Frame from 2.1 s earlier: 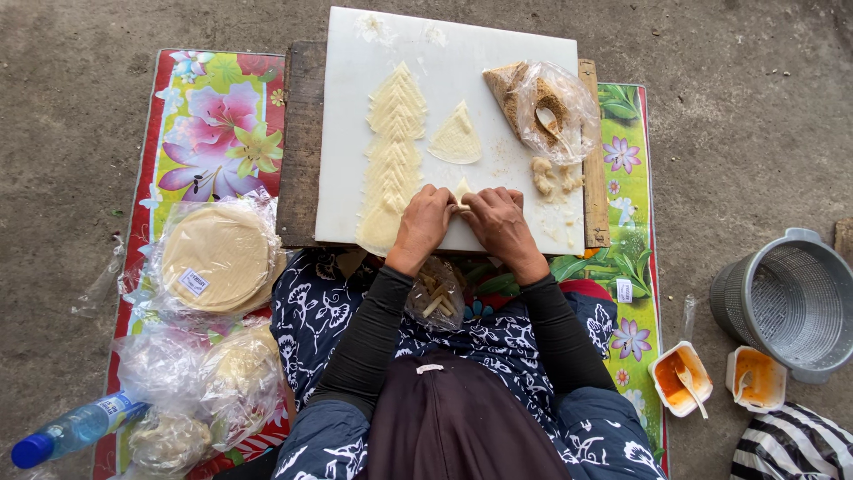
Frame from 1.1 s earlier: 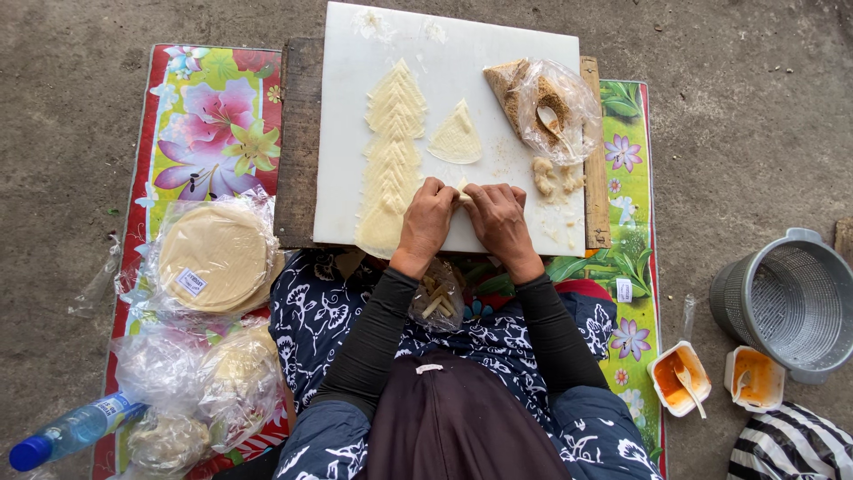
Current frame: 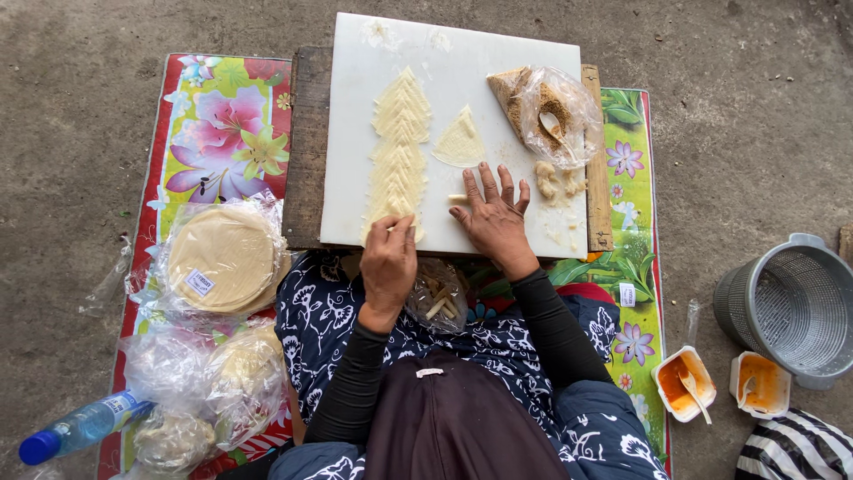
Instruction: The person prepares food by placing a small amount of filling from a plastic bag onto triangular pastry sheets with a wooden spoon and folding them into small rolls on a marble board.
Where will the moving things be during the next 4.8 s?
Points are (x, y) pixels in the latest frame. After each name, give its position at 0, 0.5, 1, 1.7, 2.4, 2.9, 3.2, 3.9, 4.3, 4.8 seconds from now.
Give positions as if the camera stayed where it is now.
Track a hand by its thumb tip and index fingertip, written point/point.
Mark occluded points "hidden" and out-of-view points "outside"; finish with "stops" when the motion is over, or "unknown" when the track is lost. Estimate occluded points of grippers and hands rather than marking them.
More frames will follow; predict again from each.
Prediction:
wooden spoon: (556, 132) (556, 132) (556, 132) (556, 132) (556, 132) (556, 132) (556, 132) (559, 125) (560, 129) (511, 187)
triangular pastry sheet: (458, 199) (458, 197) (440, 302) hidden hidden hidden hidden hidden hidden hidden
triangular pastry sheet: hidden (391, 235) (391, 235) (385, 232) (484, 178) (467, 206) stops
left hand: (414, 229)/(407, 216) (372, 236)/(359, 224) (364, 232)/(358, 230) (364, 231)/(359, 227) (379, 221)/(377, 219) (452, 218)/(443, 204) (451, 216)/(444, 204) (449, 215)/(443, 205) (445, 216)/(440, 207) (443, 213)/(438, 209)
right hand: (454, 210)/(469, 174) (464, 202)/(468, 194) (446, 313)/(447, 298) (400, 249)/(399, 244) (484, 197)/(484, 189) (470, 235)/(467, 219) (553, 163)/(558, 157) (568, 139)/(575, 136) (572, 139)/(575, 140) (529, 197)/(527, 197)

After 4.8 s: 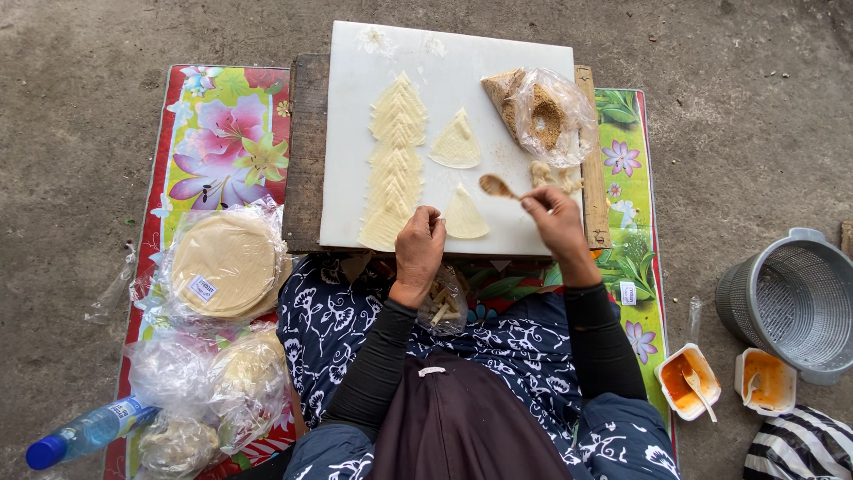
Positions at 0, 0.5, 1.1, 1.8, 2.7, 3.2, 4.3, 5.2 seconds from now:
wooden spoon: (507, 192) (479, 218) (482, 217) (547, 132) stops
left hand: (441, 220)/(435, 215) (440, 219)/(435, 215) (442, 220)/(437, 215) (443, 217)/(439, 210) (456, 222)/(452, 211) (459, 229)/(456, 219) (458, 213)/(449, 205) (458, 217)/(452, 210)
right hand: (525, 202)/(524, 202) (500, 223)/(499, 220) (508, 225)/(507, 221) (563, 145)/(573, 133) (469, 227)/(470, 217) (476, 237)/(466, 222) (467, 216)/(467, 210) (468, 214)/(467, 207)

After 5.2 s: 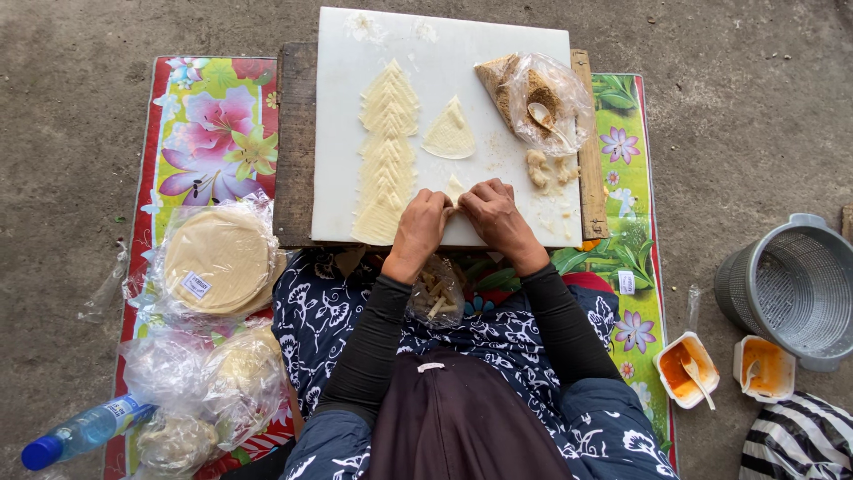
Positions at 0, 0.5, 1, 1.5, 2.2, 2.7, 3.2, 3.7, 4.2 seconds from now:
triangular pastry sheet: (454, 195) (453, 195) (452, 192) (454, 189) (444, 206) (447, 202) (431, 294) hidden hidden
left hand: (453, 212)/(447, 205) (447, 205)/(440, 201) (450, 202)/(442, 200) (450, 199)/(446, 194) (437, 214)/(432, 203) (368, 231)/(349, 220) (371, 233)/(362, 230) (350, 223)/(352, 217) (367, 229)/(360, 221)
right hand: (463, 209)/(461, 202) (463, 205)/(458, 197) (458, 201)/(456, 194) (460, 196)/(459, 188) (445, 222)/(452, 192) (454, 213)/(453, 187) (444, 302)/(439, 286) (377, 259)/(377, 238) (399, 219)/(397, 216)

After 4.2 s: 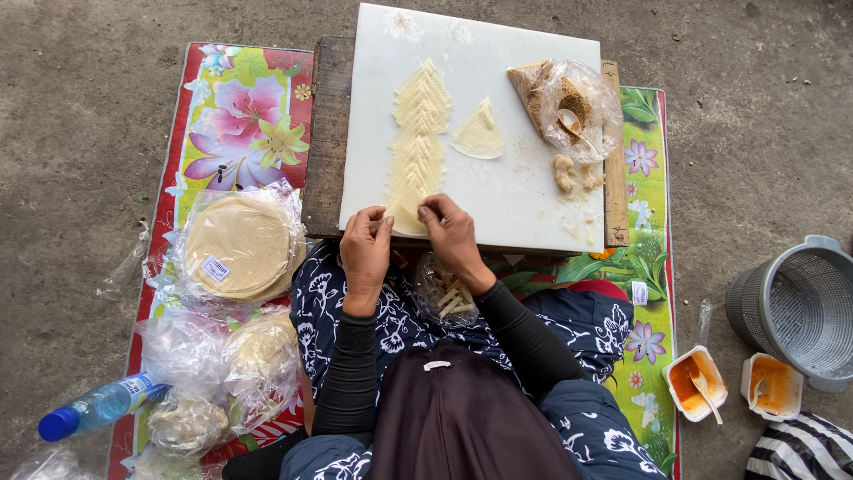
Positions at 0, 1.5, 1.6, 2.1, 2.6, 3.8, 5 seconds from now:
wooden spoon: (574, 129) (574, 128) (572, 127) (574, 126) (576, 136) (498, 200) (573, 126)
triangular pastry sheet: (405, 216) (480, 202) stops
left hand: (390, 218)/(383, 210) (461, 198)/(454, 199) (460, 199)/(454, 200) (458, 199)/(453, 200) (458, 199)/(452, 197) (457, 199)/(454, 195) (468, 207)/(466, 201)
right hand: (422, 210)/(420, 207) (586, 143)/(595, 137) (579, 145)/(590, 138) (580, 147)/(583, 148) (591, 151)/(591, 149) (517, 206)/(519, 203) (501, 216)/(500, 207)

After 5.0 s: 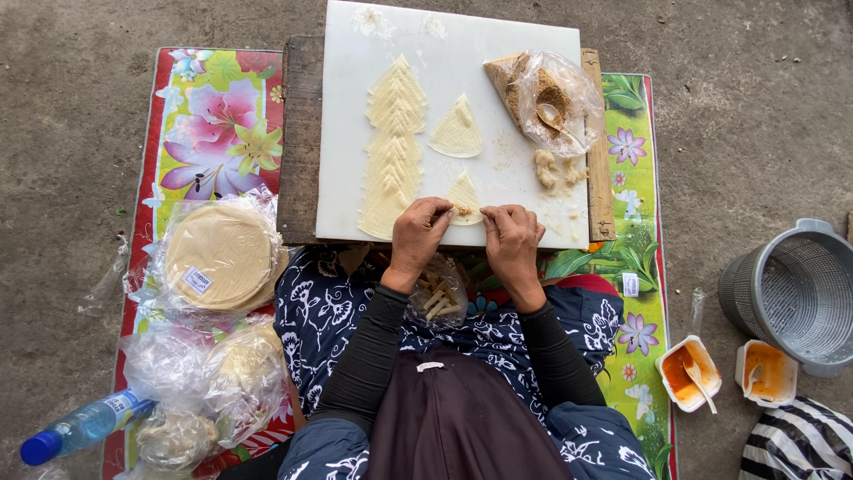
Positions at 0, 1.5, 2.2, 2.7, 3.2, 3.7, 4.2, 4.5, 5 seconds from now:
triangular pastry sheet: (462, 204) (461, 197) (460, 198) (463, 197) (463, 192) stops
right hand: (485, 220)/(484, 210) (464, 216)/(467, 208) (464, 221)/(462, 211) (464, 221)/(464, 212) (467, 209)/(467, 202) (469, 204)/(471, 192) (463, 207)/(464, 199) (461, 202)/(463, 196) (463, 199)/(464, 194)

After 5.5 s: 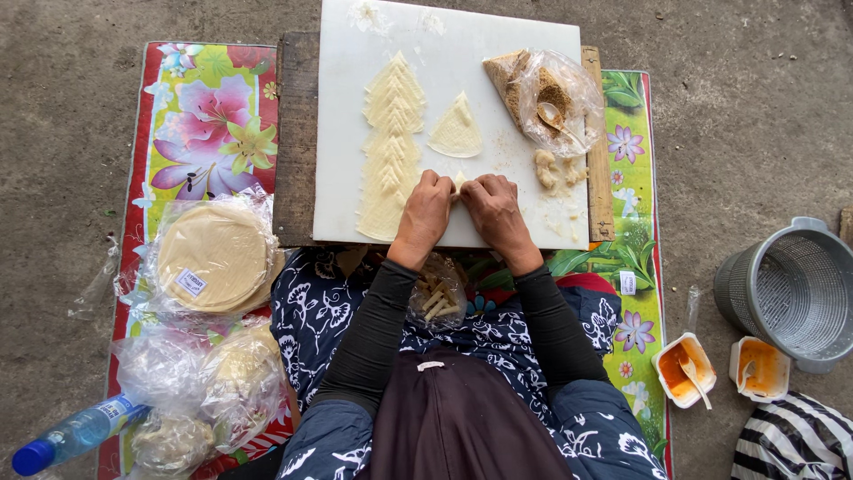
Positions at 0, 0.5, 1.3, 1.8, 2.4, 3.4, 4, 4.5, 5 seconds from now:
triangular pastry sheet: (458, 185) (459, 220) (459, 205) (455, 204) (426, 286) hidden hidden hidden hidden
triangular pastry sheet: hidden hidden hidden (392, 222) (392, 222) (390, 217) (458, 206) stops
left hand: (453, 195)/(448, 190) (451, 229)/(446, 227) (391, 231)/(386, 219) (377, 233)/(363, 225) (366, 223)/(360, 223) (367, 220)/(364, 215) (391, 216)/(384, 211) (451, 212)/(435, 205) (449, 210)/(441, 201)
right hand: (463, 197)/(465, 190) (472, 239)/(465, 226) (454, 214)/(467, 169) (462, 209)/(463, 203) (425, 294)/(426, 273) (421, 229)/(410, 217) (473, 223)/(470, 213) (567, 139)/(575, 136) (563, 135)/(567, 133)

